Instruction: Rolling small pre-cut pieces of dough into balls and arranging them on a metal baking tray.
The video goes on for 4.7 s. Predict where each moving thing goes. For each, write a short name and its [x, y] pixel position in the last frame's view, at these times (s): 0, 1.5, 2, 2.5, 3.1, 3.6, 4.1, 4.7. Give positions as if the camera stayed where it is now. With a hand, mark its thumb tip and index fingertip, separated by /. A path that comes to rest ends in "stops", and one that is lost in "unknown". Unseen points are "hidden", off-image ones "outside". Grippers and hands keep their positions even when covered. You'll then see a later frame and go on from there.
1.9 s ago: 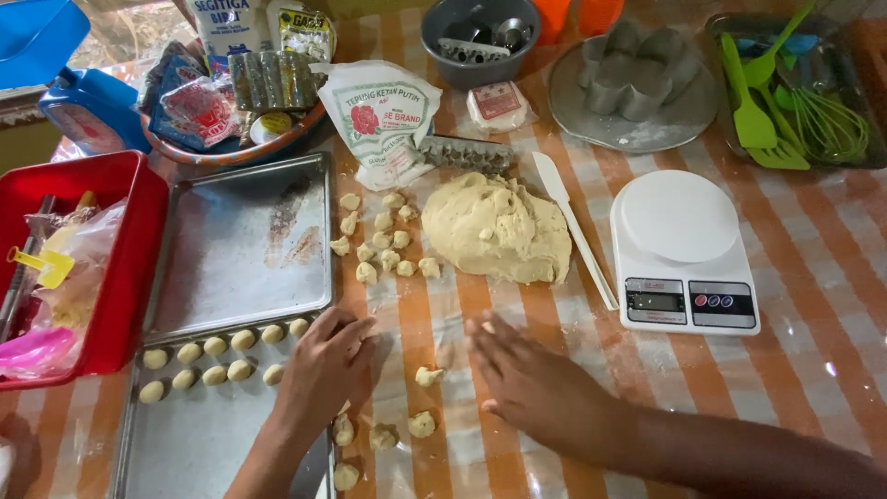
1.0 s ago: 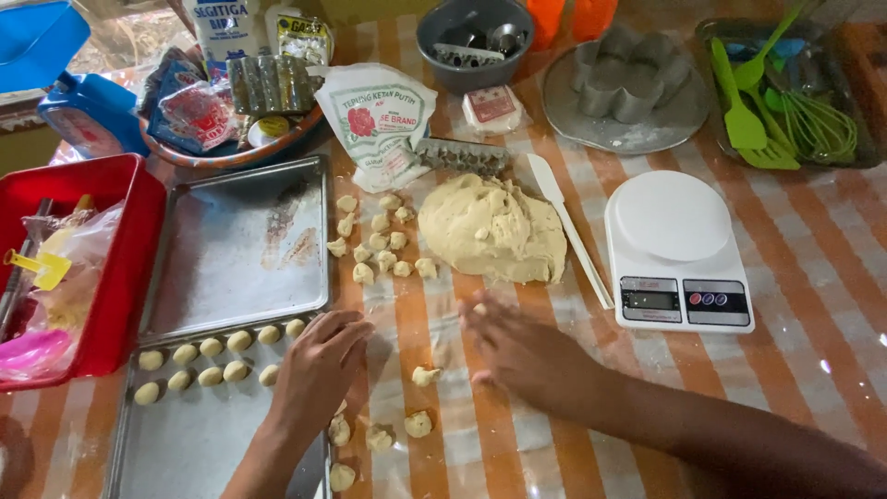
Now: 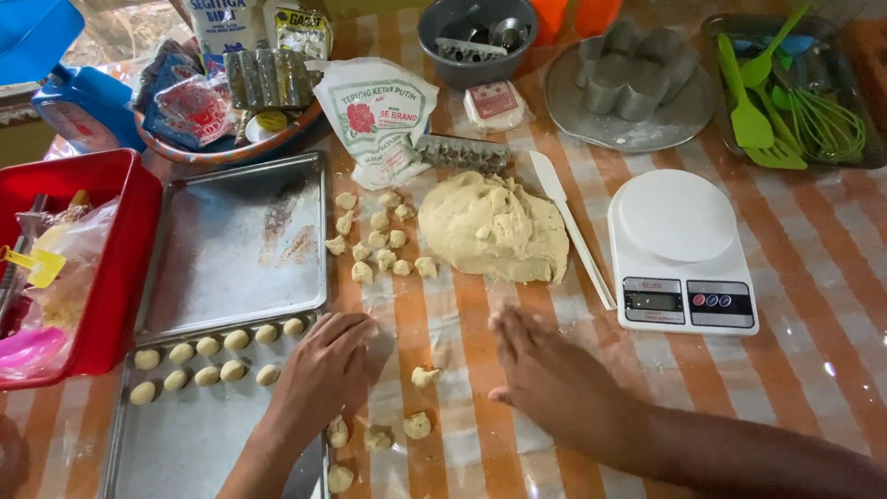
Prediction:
left hand: [362, 340]/[376, 327] [371, 345]/[370, 327] [361, 348]/[381, 334] [378, 350]/[377, 328] [362, 343]/[377, 334] [373, 345]/[372, 324] [365, 344]/[380, 331] [374, 346]/[372, 323]
right hand: [492, 401]/[493, 327] [491, 361]/[490, 292] [496, 394]/[494, 332] [482, 411]/[470, 341] [487, 366]/[482, 295] [492, 382]/[497, 305] [492, 398]/[499, 324] [479, 396]/[461, 323]

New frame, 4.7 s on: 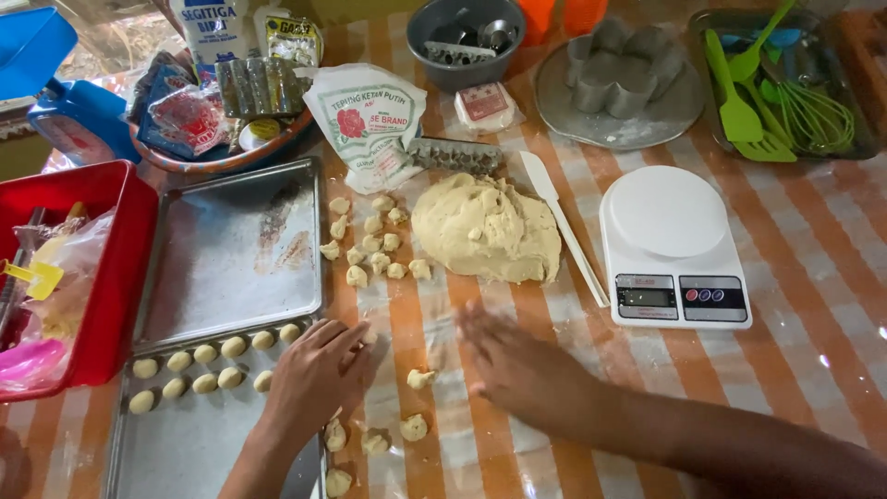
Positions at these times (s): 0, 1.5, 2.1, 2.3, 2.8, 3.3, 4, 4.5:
right hand: [474, 395]/[454, 323] [485, 364]/[493, 287] [483, 414]/[481, 340] [481, 373]/[476, 298] [490, 373]/[501, 296] [487, 413]/[499, 326] [463, 393]/[460, 311] [472, 377]/[474, 292]

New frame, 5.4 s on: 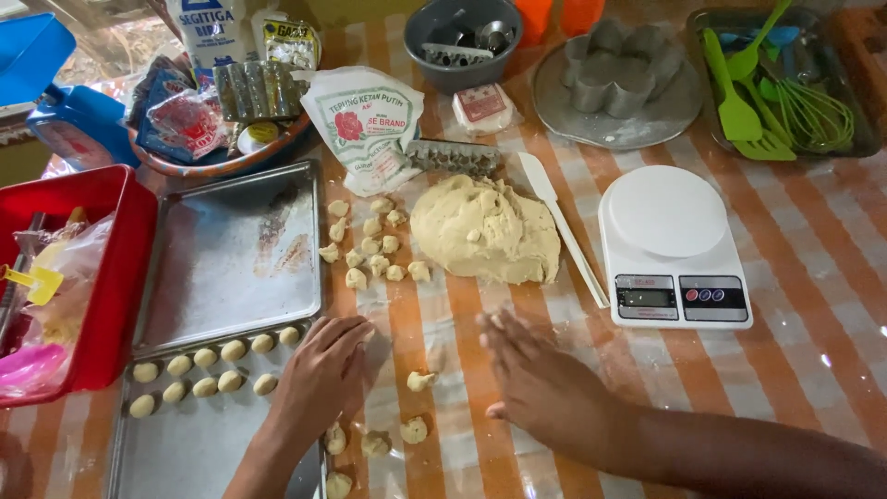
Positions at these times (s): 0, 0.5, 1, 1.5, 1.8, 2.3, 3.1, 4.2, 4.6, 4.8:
small dough ball: hidden hidden hidden hidden hidden hidden [499, 325] [486, 301] hidden hidden
left hand: [363, 344]/[371, 327] [376, 355]/[381, 333] [378, 352]/[375, 326] [367, 346]/[362, 327] [366, 353]/[379, 335] [357, 355]/[379, 333] [374, 349]/[368, 337] stops
right hand: [490, 418]/[481, 343] [469, 416]/[464, 332] [474, 395]/[466, 305] [478, 377]/[487, 293] [469, 437]/[462, 348] [471, 439]/[469, 352] [495, 371]/[502, 306] [477, 395]/[481, 314] [464, 425]/[458, 350] [472, 371]/[474, 294]

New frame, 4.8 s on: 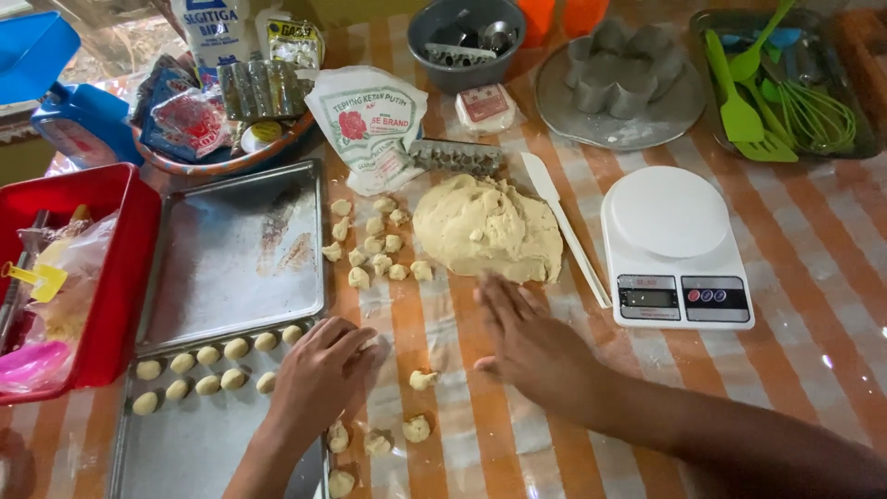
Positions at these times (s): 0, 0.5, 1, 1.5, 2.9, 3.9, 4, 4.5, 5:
right hand: [474, 369]/[476, 292] [463, 388]/[454, 306] [469, 378]/[468, 296] [472, 372]/[476, 289] [488, 382]/[501, 299] [475, 422]/[486, 335] [471, 419]/[460, 342] [463, 407]/[453, 313] [468, 388]/[461, 307]

